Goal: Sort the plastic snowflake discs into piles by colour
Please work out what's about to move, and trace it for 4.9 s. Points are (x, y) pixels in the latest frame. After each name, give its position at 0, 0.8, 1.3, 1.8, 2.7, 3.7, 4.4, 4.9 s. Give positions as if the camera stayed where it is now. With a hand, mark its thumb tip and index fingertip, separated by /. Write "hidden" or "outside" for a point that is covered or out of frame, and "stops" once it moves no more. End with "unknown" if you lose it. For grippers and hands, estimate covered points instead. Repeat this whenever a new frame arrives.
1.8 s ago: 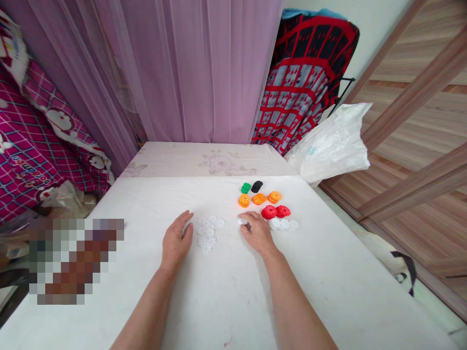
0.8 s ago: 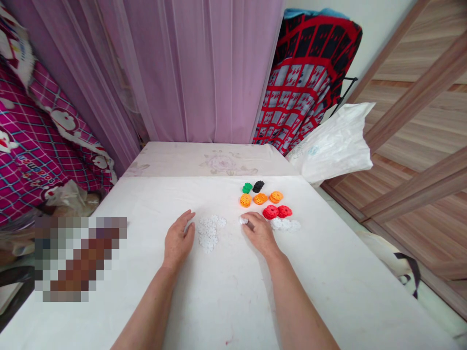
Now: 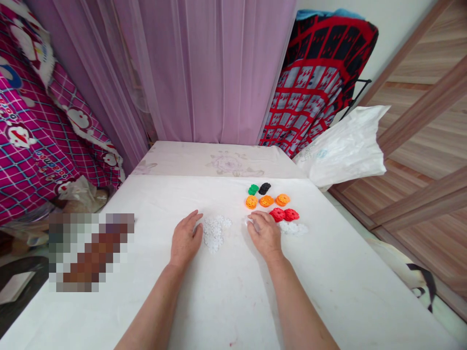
white snowflake disc: (227, 224) (227, 225) (250, 220) (249, 221) (249, 221) hidden hidden hidden
white snowflake disc: hidden hidden hidden hidden hidden (224, 235) (255, 219) (250, 221)
left hand: (199, 224)/(203, 215) (200, 224)/(204, 216) (199, 224)/(203, 216) (200, 224)/(203, 216) (199, 224)/(203, 216) (216, 258)/(212, 220) (196, 219)/(196, 211) (194, 220)/(196, 211)
right hand: (250, 222)/(247, 218) (226, 231)/(227, 217) (252, 221)/(258, 211) (250, 223)/(254, 213) (253, 221)/(250, 218) (226, 238)/(223, 232) (254, 219)/(260, 213) (252, 222)/(254, 214)

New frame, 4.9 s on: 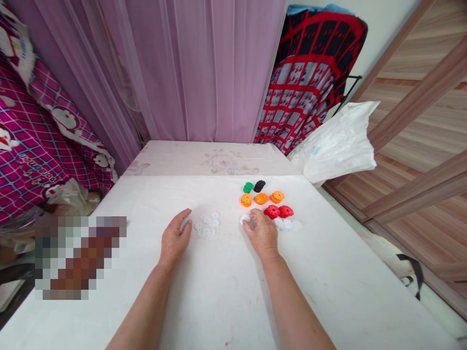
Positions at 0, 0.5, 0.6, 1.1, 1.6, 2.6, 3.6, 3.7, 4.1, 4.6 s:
right hand: (247, 220)/(249, 212) (247, 221)/(249, 213) (247, 221)/(248, 214) (239, 223)/(234, 222) (215, 230)/(208, 227) (223, 234)/(220, 227) (224, 234)/(222, 221) stops

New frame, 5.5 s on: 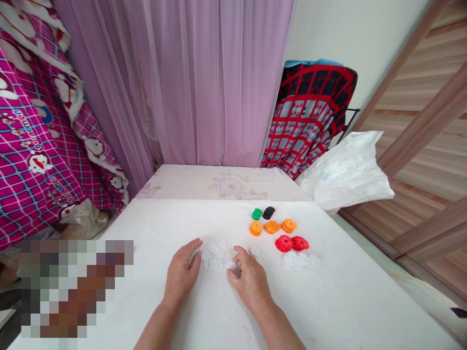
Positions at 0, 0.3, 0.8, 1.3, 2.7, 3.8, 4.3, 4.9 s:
white snowflake disc: (230, 264) (230, 265) (231, 264) (231, 265) (261, 247) (255, 250) stops
right hand: (235, 271)/(232, 249) (236, 270)/(233, 249) (236, 270)/(233, 247) (236, 270)/(233, 246) (261, 251)/(268, 229) (214, 255)/(209, 244) (244, 269)/(233, 260) (235, 275)/(231, 266)

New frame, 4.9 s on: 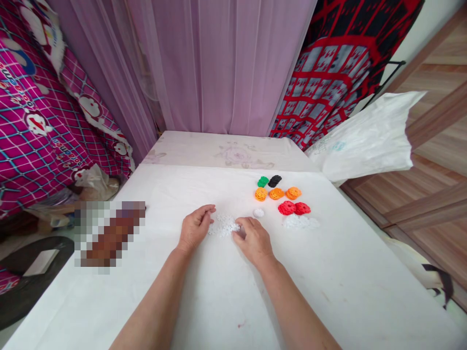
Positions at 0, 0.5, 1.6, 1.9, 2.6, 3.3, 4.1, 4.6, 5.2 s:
white snowflake disc: (236, 227) (243, 221) (258, 212) hidden hidden hidden hidden hidden hidden
white snowflake disc: hidden hidden hidden hidden (249, 215) (257, 214) (258, 213) (259, 212) hidden
white snowflake disc: hidden hidden hidden hidden hidden hidden hidden (226, 229) (257, 212)
right hand: (238, 232)/(235, 225) (245, 225)/(245, 220) (261, 213)/(259, 210) (247, 219)/(242, 219) (251, 219)/(250, 213) (263, 214)/(261, 212) (258, 215)/(254, 214) (229, 234)/(226, 228) (256, 216)/(259, 207)

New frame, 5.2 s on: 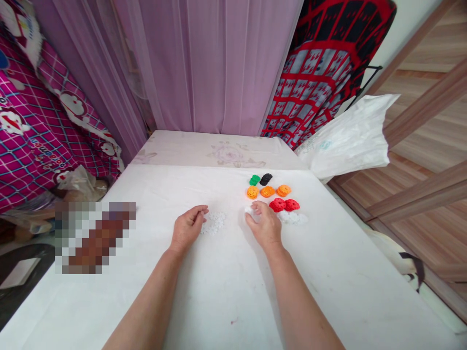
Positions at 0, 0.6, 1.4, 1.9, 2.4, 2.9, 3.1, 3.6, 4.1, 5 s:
white snowflake disc: hidden hidden hidden (221, 218) (253, 207) (251, 208) (250, 209) (250, 210) hidden hidden
white snowflake disc: hidden hidden hidden hidden hidden hidden hidden (219, 223) (231, 213) (250, 208)
right hand: (248, 214)/(251, 205) (252, 211)/(255, 203) (239, 217)/(234, 212) (223, 223)/(221, 214) (253, 211)/(256, 201) (252, 211)/(254, 202) (248, 212)/(248, 205) (223, 227)/(220, 218) (234, 219)/(235, 206) (255, 210)/(256, 202)

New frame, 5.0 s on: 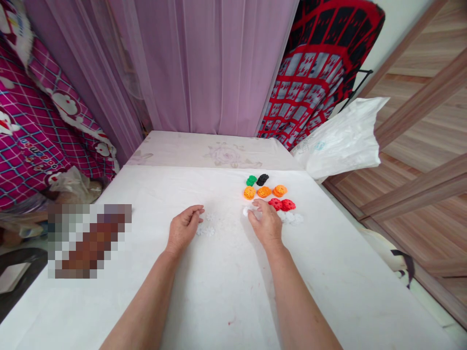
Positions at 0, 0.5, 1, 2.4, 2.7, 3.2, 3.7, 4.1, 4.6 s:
white snowflake disc: hidden (211, 218) (216, 217) (247, 210) (247, 210) (247, 210) hidden hidden hidden
white snowflake disc: hidden (210, 232) (210, 232) (210, 232) (210, 232) (255, 206) (249, 208) stops
left hand: (200, 211)/(202, 208) (192, 208)/(195, 204) (192, 208)/(196, 204) (191, 207)/(194, 204) (190, 206)/(192, 203) (184, 205)/(186, 201) stops
right hand: (252, 211)/(253, 203) (216, 220)/(211, 213) (219, 221)/(218, 207) (217, 234)/(214, 229) (213, 236)/(209, 229) (255, 210)/(261, 201) (250, 211)/(254, 202) (215, 229)/(212, 224) (208, 231)/(203, 222)

